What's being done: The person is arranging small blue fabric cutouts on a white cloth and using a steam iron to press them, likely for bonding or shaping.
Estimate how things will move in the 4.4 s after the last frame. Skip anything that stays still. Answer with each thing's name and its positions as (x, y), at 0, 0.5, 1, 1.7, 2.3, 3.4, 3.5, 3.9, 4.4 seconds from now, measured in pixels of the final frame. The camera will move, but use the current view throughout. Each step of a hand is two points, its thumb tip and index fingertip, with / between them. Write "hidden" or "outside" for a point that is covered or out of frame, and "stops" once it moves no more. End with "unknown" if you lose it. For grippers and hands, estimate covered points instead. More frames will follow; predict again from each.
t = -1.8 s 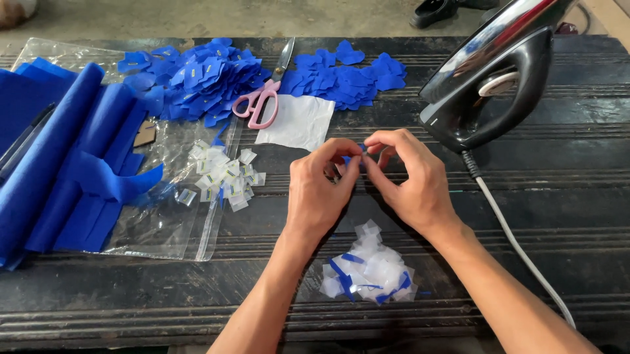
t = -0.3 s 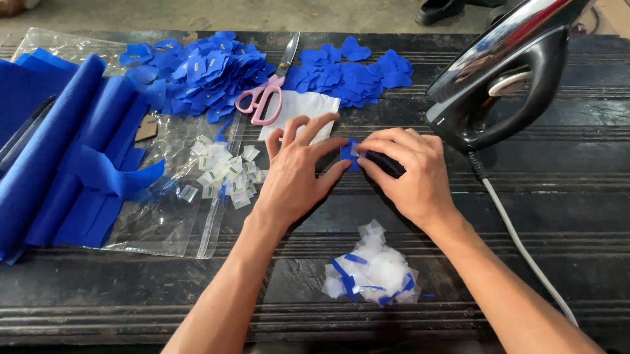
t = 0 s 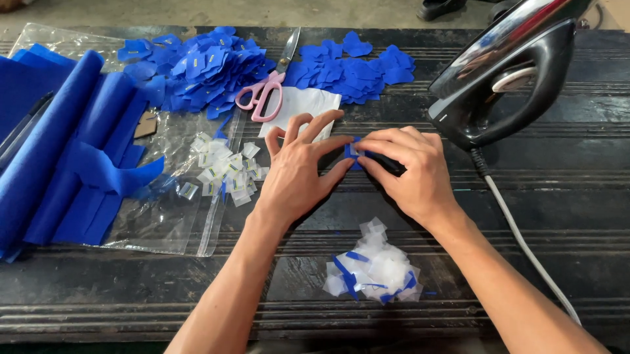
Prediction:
right hand: (359, 156)/(357, 147) (363, 155)/(359, 134) (361, 157)/(357, 139) (361, 158)/(361, 139) stops

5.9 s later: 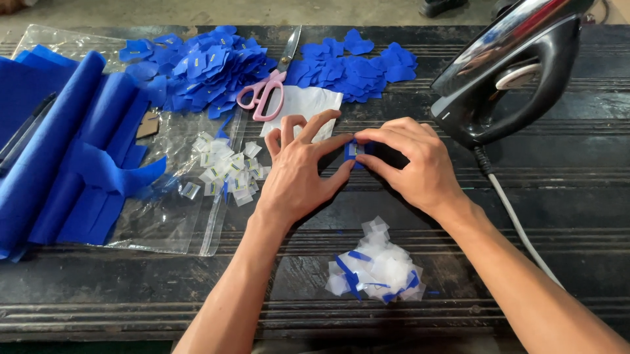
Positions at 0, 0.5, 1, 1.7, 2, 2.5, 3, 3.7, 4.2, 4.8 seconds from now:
left hand: (348, 168)/(351, 141) (348, 168)/(352, 141) (347, 168)/(352, 141) (348, 168)/(352, 141) (348, 168)/(353, 142) (348, 168)/(353, 141) (350, 167)/(353, 140) (349, 167)/(352, 141) (350, 167)/(353, 141) (323, 156)/(334, 122)

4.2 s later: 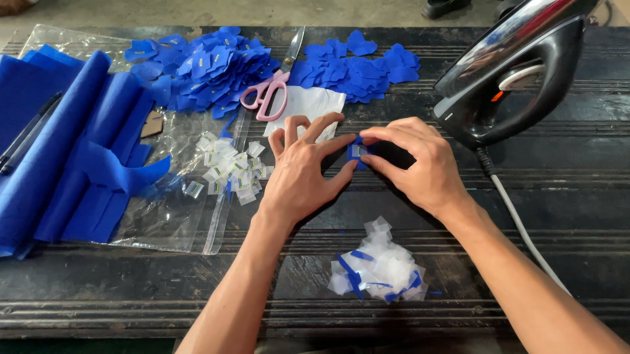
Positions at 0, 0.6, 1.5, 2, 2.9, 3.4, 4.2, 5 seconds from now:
white pressing cloth: (308, 108) (308, 108) (317, 110) (355, 140) (356, 152) stops
left hand: (352, 167)/(355, 141) (326, 156)/(337, 121) (329, 130)/(323, 123) (327, 137)/(322, 135) (332, 149)/(324, 141) (339, 152)/(335, 142) (337, 152)/(332, 145) (335, 152)/(334, 149)
right hand: (363, 155)/(361, 131) (368, 153)/(368, 133) (353, 123)/(342, 107) (377, 137)/(370, 132) (378, 160)/(381, 149) (381, 160)/(379, 147) (396, 145)/(394, 143) (541, 80)/(533, 92)

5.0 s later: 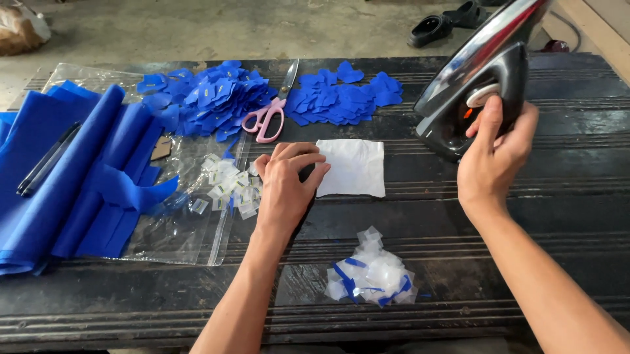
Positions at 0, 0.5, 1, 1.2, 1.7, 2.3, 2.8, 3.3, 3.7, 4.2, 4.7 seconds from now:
black and chrome iron: (476, 88) (433, 116) (438, 178) (438, 182) (437, 183) (434, 180) (433, 182) (430, 177) (443, 178) (478, 85) (483, 92)
right hand: (498, 101)/(495, 112) (440, 94)/(445, 109) (414, 154)/(447, 141) (414, 168)/(445, 142) (412, 174)/(441, 147) (411, 174)/(439, 146) (409, 172)/(438, 145) (405, 166)/(433, 149) (418, 155)/(444, 155) (511, 66)/(522, 89) (508, 84)/(506, 98)

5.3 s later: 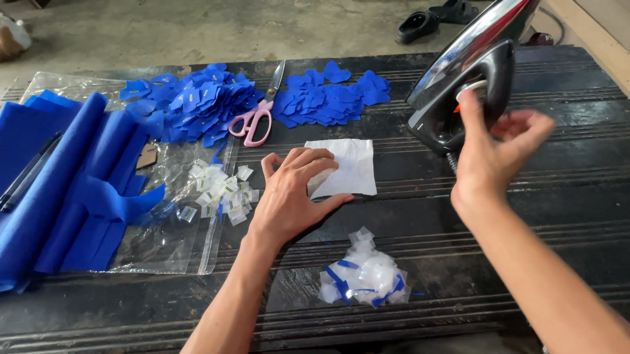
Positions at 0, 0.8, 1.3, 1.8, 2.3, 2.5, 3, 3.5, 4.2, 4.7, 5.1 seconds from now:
small blue fabric cutout: hidden (338, 179) (341, 169) (340, 169) (340, 167) (338, 167) (339, 168) (339, 168) (340, 167) (341, 168) (337, 163)
small clear label film: hidden hidden (340, 166) (340, 166) (340, 166) (340, 166) (339, 167) (339, 167) (340, 166) (361, 188) (351, 227)
white pressing cloth: (342, 167) (336, 158) (306, 140) (298, 134) (296, 138) (290, 135) stops
left hand: (352, 198)/(338, 171) (328, 168)/(325, 172) (302, 162)/(307, 159) (291, 161)/(294, 160) (302, 163)/(291, 160) (332, 168)/(326, 154) (334, 178)/(328, 158) (334, 179)/(330, 159) (333, 180)/(331, 160) (334, 179)/(330, 161) (329, 168)/(326, 159)
right hand: (472, 95)/(513, 116) (358, 175)/(346, 176) (359, 175)/(350, 177) (359, 177)/(351, 177) (356, 173)/(349, 173) (348, 167)/(350, 164) (342, 171)/(343, 161) (341, 171)/(343, 160) (341, 171)/(344, 162) (365, 181)/(369, 180) (357, 227)/(362, 212)

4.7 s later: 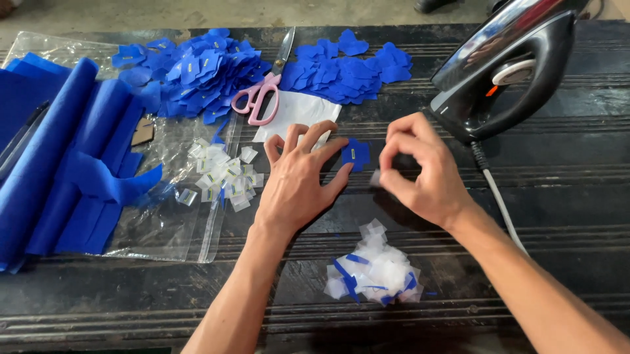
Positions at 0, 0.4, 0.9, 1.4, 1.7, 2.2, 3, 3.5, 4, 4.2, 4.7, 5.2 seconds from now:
small blue fabric cutout: (355, 154) (352, 149) (356, 148) (356, 144) (357, 140) (354, 145) (357, 137) stops
small clear label film: (377, 179) (363, 220) hidden hidden hidden hidden hidden hidden hidden hidden hidden hidden
left hand: (346, 167)/(344, 146) (342, 154)/(339, 145) (349, 155)/(346, 144) (349, 153)/(355, 128) (348, 150)/(345, 112) (348, 150)/(352, 122) (352, 146)/(354, 127) (347, 142)/(351, 133) (352, 144)/(352, 132) (351, 146)/(352, 135) (352, 143)/(349, 123) (351, 147)/(347, 133)
right hand: (382, 171)/(386, 170) (369, 220)/(376, 204) (354, 149)/(363, 111) (347, 157)/(353, 125) (350, 153)/(358, 119) (355, 150)/(359, 134) (360, 142)/(365, 131) (359, 144)/(367, 136) (362, 143)/(365, 138) (362, 144)/(365, 139) (364, 134)/(364, 135) (363, 136)/(366, 139)

